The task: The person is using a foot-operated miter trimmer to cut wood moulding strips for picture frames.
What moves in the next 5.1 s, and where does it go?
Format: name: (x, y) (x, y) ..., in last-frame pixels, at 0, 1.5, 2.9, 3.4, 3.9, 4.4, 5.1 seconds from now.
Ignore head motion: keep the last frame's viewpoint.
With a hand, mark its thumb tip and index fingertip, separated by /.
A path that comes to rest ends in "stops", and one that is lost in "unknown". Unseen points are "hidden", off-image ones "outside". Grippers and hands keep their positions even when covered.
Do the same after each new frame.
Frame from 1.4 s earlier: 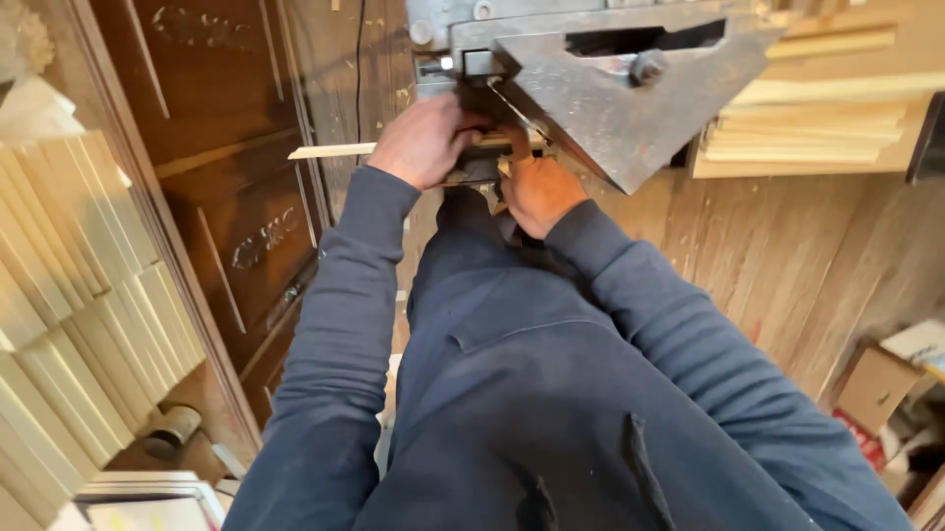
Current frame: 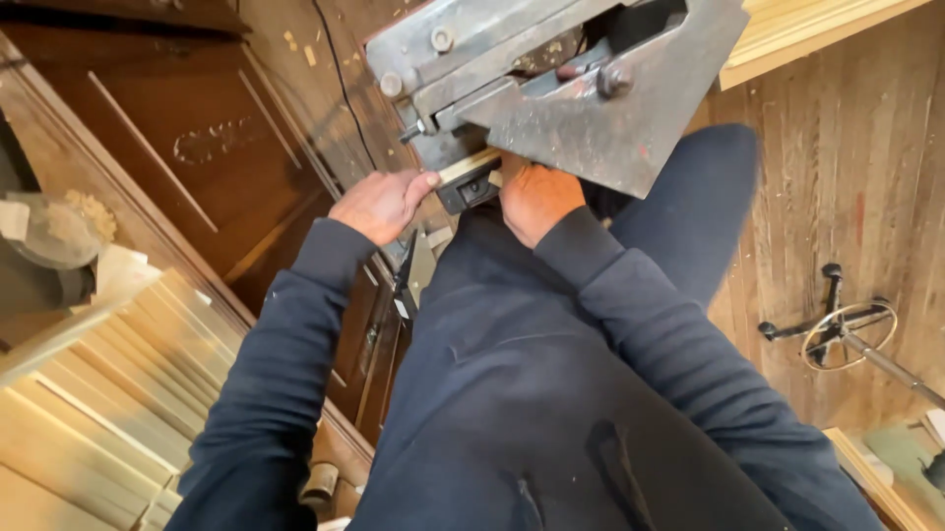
short mitered wood strip: (447, 174) (451, 172) (454, 172) (452, 170) (456, 168) (453, 161) (354, 239)
left hand: (433, 167)/(416, 191) (430, 179)/(418, 194) (430, 178)/(408, 205) (432, 177)/(415, 198) (434, 176)/(408, 201) (432, 171)/(418, 191) (328, 236)/(361, 284)

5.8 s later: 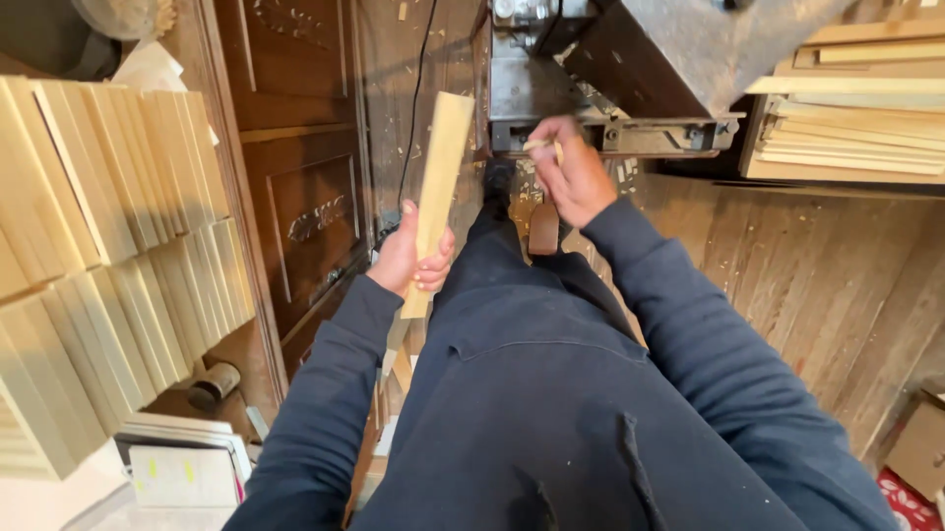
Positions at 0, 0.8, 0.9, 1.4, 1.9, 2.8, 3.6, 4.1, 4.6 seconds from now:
short mitered wood strip: (437, 202) (604, 279) (633, 272) (647, 243) (682, 217) (720, 190) (771, 162) (738, 130) (690, 146)
long wood moulding strip: (842, 84) (842, 84) (842, 84) (842, 84) (842, 84) (842, 84) outside outside outside
small wood block: (557, 150) (669, 270) (661, 275) (645, 286) (757, 231) (922, 148) hidden hidden hidden
left hand: (404, 200)/(438, 250) (590, 290)/(569, 284) (600, 293)/(582, 284) (606, 284)/(594, 274) (622, 268)/(606, 271) (696, 211)/(669, 210) (725, 161)/(740, 136) (697, 127)/(707, 91) (672, 146)/(660, 121)
right hand: (537, 152)/(537, 144) (645, 278)/(630, 262) (647, 276)/(640, 263) (636, 275)/(609, 272) (673, 227)/(655, 232) (903, 135)/(890, 133) (850, 98)/(822, 81) (836, 115)/(804, 104) (764, 111)/(744, 114)

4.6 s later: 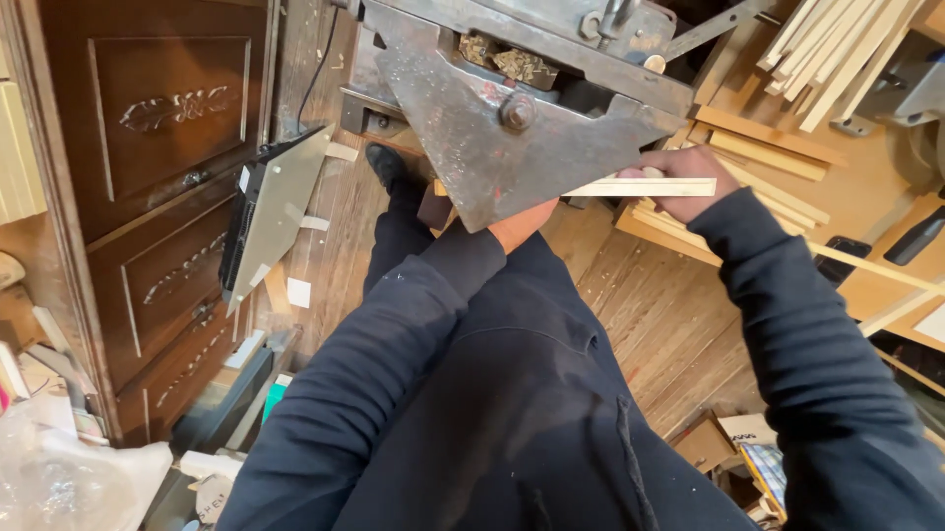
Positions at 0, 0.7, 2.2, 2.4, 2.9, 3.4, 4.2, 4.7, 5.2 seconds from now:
short mitered wood strip: (576, 187) (563, 179) (564, 185) (568, 219) (369, 241) (324, 151) (283, 129) (304, 143) (370, 220)
long wood moulding strip: (790, 239) (714, 269) (669, 351) (665, 376) (610, 381) (365, 356) (244, 482) (392, 422) (507, 371)
small wood block: hidden hidden hidden (635, 168) (566, 210) (482, 262) (468, 261) (477, 262) hidden
left hand: (559, 181)/(557, 151) (549, 173)/(543, 148) (538, 171)/(539, 168) (531, 193)/(531, 181) (396, 233)/(384, 229) (332, 215)/(329, 182) (305, 190)/(286, 168) (316, 195)/(305, 166) (340, 203)/(352, 197)
right hand: (643, 182)/(627, 177) (617, 169)/(610, 163) (610, 165)/(606, 169) (606, 168)/(613, 173) (600, 237)/(611, 211) (457, 254)/(466, 228) (440, 248)/(452, 224) (448, 249)/(464, 228) (454, 242)/(473, 230)

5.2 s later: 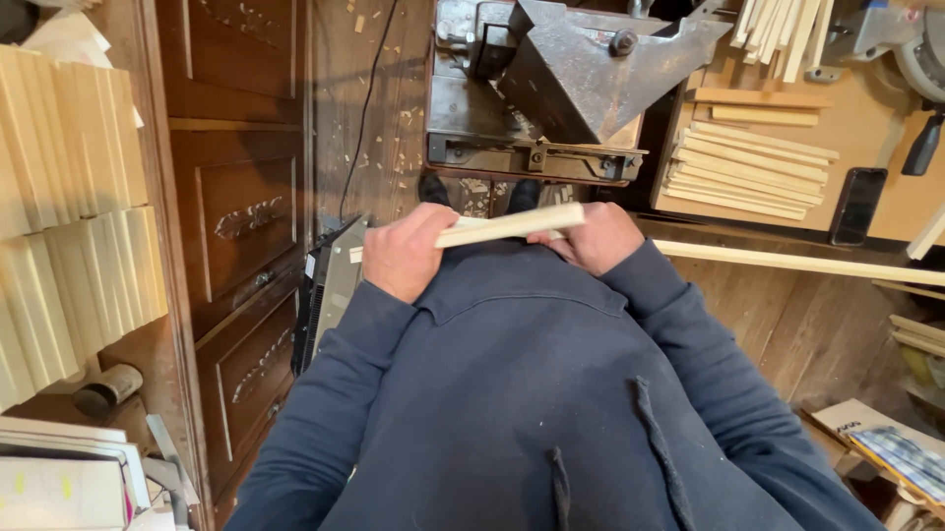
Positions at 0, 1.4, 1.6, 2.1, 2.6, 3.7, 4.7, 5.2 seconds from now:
short mitered wood strip: (470, 233) (361, 121) (395, 122) (442, 117) (443, 119) (413, 112) (377, 116) (380, 114)
long wood moulding strip: (694, 252) (657, 143) (655, 143) (660, 140) (661, 142) (607, 130) (489, 129) (486, 124)
left hand: (441, 224)/(451, 216) (365, 128)/(360, 107) (391, 129)/(405, 106) (456, 131)/(469, 116) (451, 127)/(461, 117) (393, 116)/(401, 110) (287, 116)/(283, 99) (303, 114)/(297, 101)
right hand: (541, 238)/(551, 227) (607, 156)/(621, 147) (599, 151)/(618, 146) (597, 149)/(617, 142) (597, 148)/(620, 147) (514, 158)/(495, 108) (474, 142)/(453, 118) (471, 142)/(456, 118)

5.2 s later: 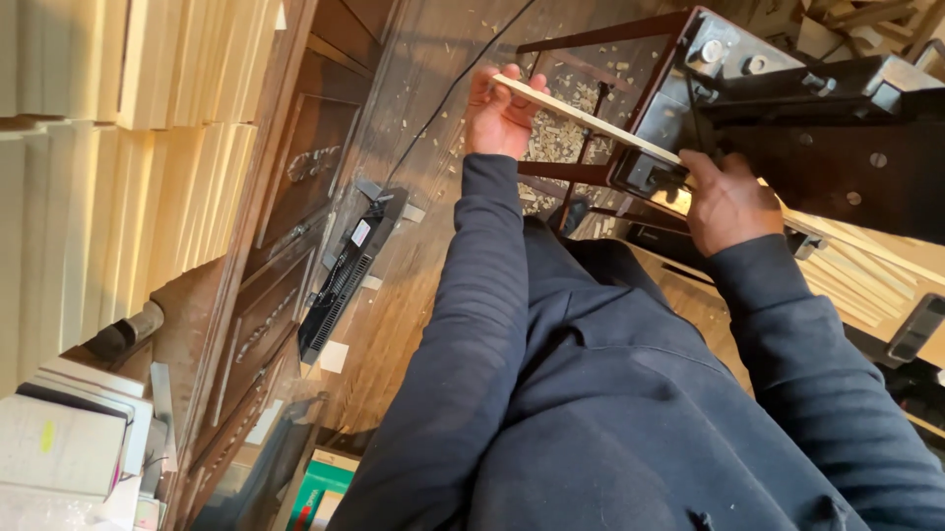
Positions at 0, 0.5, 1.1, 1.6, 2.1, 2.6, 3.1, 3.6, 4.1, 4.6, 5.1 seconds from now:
short mitered wood strip: (598, 124) (598, 127) (600, 125) (600, 123) (631, 127) (635, 130) (627, 123) (625, 124) (625, 126) (624, 126) (608, 127)
long wood moulding strip: (731, 177) (732, 183) (729, 181) (751, 194) (777, 190) outside outside outside outside outside (943, 239)
left hand: (497, 92)/(494, 75) (497, 93)/(493, 77) (494, 91)/(490, 75) (427, 90)/(442, 88) (700, 189)/(715, 178) (678, 158)/(690, 143) (685, 124)/(689, 122) (686, 159)/(671, 147) (678, 157)/(677, 141) (674, 156)/(674, 141) (663, 159)/(658, 144)
right hand: (699, 188)/(685, 157) (700, 192)/(686, 157) (701, 183)/(690, 161) (699, 191)/(693, 165) (695, 185)/(704, 177) (694, 189)/(706, 174) (701, 180)/(709, 173) (703, 182)/(712, 171) (707, 266)/(705, 259) (695, 265)/(692, 259) (711, 254)/(709, 245)

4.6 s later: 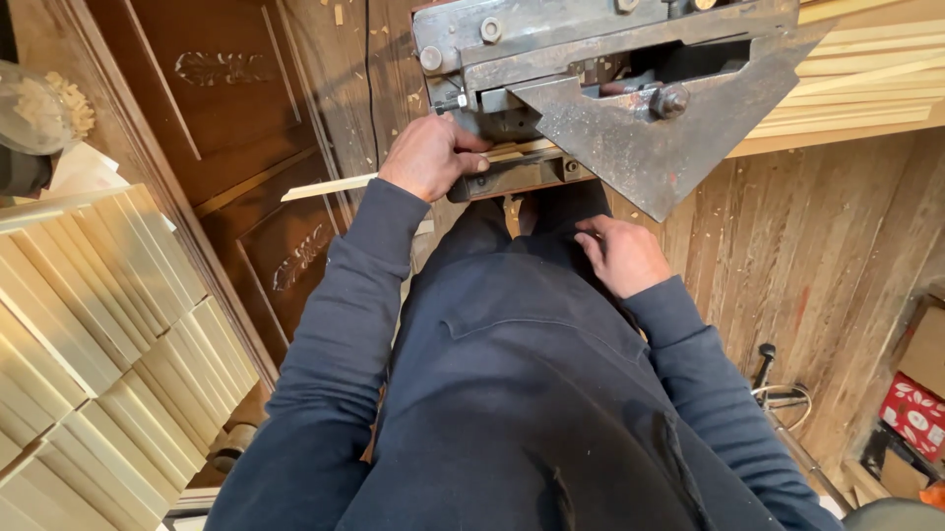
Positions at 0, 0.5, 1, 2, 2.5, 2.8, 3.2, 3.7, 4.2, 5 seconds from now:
short mitered wood strip: (418, 170) (411, 173) (413, 174) (448, 168) (450, 161) (456, 161) (462, 162) (461, 163) (464, 162) (460, 169)
long wood moulding strip: (834, 84) (837, 86) (850, 87) (849, 87) (840, 78) (843, 81) (825, 85) (825, 89) stops
left hand: (484, 162)/(481, 143) (481, 166)/(476, 148) (481, 168)/(476, 149) (529, 159)/(522, 142) (528, 152)/(518, 134) (532, 154)/(521, 115) (536, 152)/(529, 110) (539, 155)/(526, 114) (539, 153)/(529, 116) (525, 147)/(529, 116)
right hand: (581, 237)/(582, 227) (579, 230)/(580, 216) (534, 201)/(540, 168) (707, 152)/(696, 156) (747, 161)/(766, 129) (749, 116)/(742, 104) (675, 112)/(678, 97) (674, 113)/(677, 101) (668, 107)/(674, 98) (684, 113)/(700, 110)

